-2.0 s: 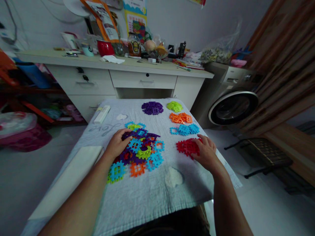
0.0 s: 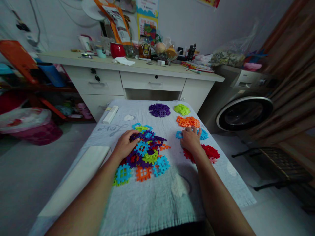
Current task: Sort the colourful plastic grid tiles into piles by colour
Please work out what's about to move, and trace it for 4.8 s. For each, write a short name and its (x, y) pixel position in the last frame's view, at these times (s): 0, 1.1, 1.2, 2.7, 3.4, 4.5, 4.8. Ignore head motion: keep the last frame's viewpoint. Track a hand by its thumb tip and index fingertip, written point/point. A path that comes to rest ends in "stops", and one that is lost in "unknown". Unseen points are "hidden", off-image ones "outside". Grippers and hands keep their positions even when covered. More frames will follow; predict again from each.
purple grid tile: (160, 139) (162, 137) (162, 134) (156, 112) hidden hidden hidden
purple grid tile: (149, 135) (149, 135) (149, 135) (149, 135) (147, 129) (155, 113) (156, 113)
right hand: (184, 138)/(182, 135) (169, 138)/(166, 138) (169, 137)/(167, 137) (155, 115)/(154, 114) (150, 129)/(151, 128) (156, 115)/(158, 113) (158, 118)/(157, 114)

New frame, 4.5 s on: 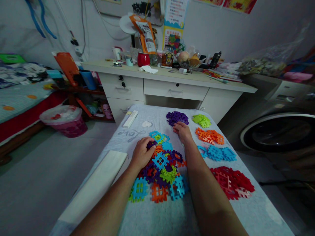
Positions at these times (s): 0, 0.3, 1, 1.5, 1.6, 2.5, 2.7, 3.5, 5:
blue grid tile: (166, 138) (166, 138) (166, 138) (166, 136) (167, 134) (221, 145) (229, 148) hidden hidden
purple grid tile: hidden hidden hidden hidden hidden (177, 156) (177, 156) (177, 156) (179, 124)
right hand: (175, 125)/(177, 123) (176, 127)/(175, 123) (169, 139)/(169, 138) (169, 138)/(169, 135) (170, 135)/(171, 133) (229, 148)/(227, 146) (236, 151)/(234, 150) (214, 155)/(212, 154) (182, 121)/(182, 123)

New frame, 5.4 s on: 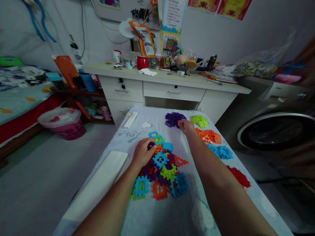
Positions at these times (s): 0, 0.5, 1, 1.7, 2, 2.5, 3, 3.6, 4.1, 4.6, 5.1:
blue open-frame tile: (158, 138) (158, 138) (162, 138) (204, 144) (216, 149) hidden hidden hidden hidden hidden hidden
blue solid square tile: (168, 146) (168, 146) (168, 146) (168, 146) (168, 146) (168, 146) (170, 146) (180, 147) (201, 145) (199, 149) (198, 149)
right hand: (180, 121)/(183, 120) (162, 138)/(162, 136) (165, 139)/(163, 136) (207, 142)/(203, 141) (218, 146)/(214, 144) (208, 143)/(205, 140) (176, 152)/(173, 143) (184, 145)/(180, 141) (205, 141)/(201, 139) (205, 146)/(202, 144) (196, 153)/(196, 145)

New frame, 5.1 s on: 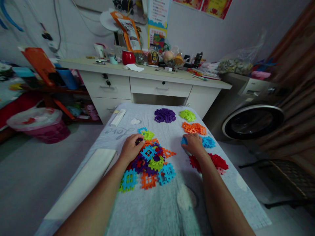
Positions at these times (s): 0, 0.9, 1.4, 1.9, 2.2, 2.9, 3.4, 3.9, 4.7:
lime green solid tile: (149, 135) (149, 135) (150, 134) (158, 130) (165, 122) (187, 115) (187, 116) hidden hidden
right hand: (183, 145)/(183, 137) (155, 135)/(153, 132) (152, 138)/(150, 130) (162, 129)/(161, 128) (167, 121)/(165, 121) (189, 114)/(189, 112) (188, 117)/(188, 115) (180, 116)/(179, 114) (150, 139)/(151, 132)

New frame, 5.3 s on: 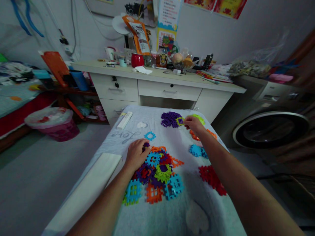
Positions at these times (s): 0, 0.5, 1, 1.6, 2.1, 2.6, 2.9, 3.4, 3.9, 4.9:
lime green open-frame tile: (180, 121) (185, 120) (190, 119) hidden hidden hidden hidden hidden hidden hidden
blue open-frame tile: (150, 136) (150, 136) (150, 136) (150, 136) (152, 137) (188, 140) (203, 145) (201, 149) hidden hidden
red solid tile: (165, 159) (165, 159) (165, 159) (165, 159) (165, 159) (165, 159) (165, 159) (165, 159) (165, 159) (171, 154)

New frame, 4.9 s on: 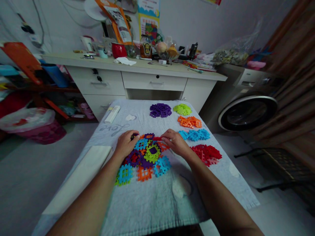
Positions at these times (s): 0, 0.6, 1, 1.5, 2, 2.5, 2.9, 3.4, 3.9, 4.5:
red solid tile: (158, 139) (204, 149) (207, 150) (207, 155) hidden hidden hidden hidden hidden hidden
purple open-frame tile: (149, 136) (149, 136) (149, 136) (149, 136) (149, 136) (148, 135) (152, 125) (158, 114) hidden hidden
right hand: (162, 139)/(159, 140) (208, 148)/(206, 151) (206, 150)/(203, 150) (209, 162)/(208, 163) (199, 155)/(199, 158) (151, 138)/(149, 136) (155, 129)/(153, 128) (159, 117)/(158, 115) (156, 123)/(154, 121) (147, 153)/(146, 143)

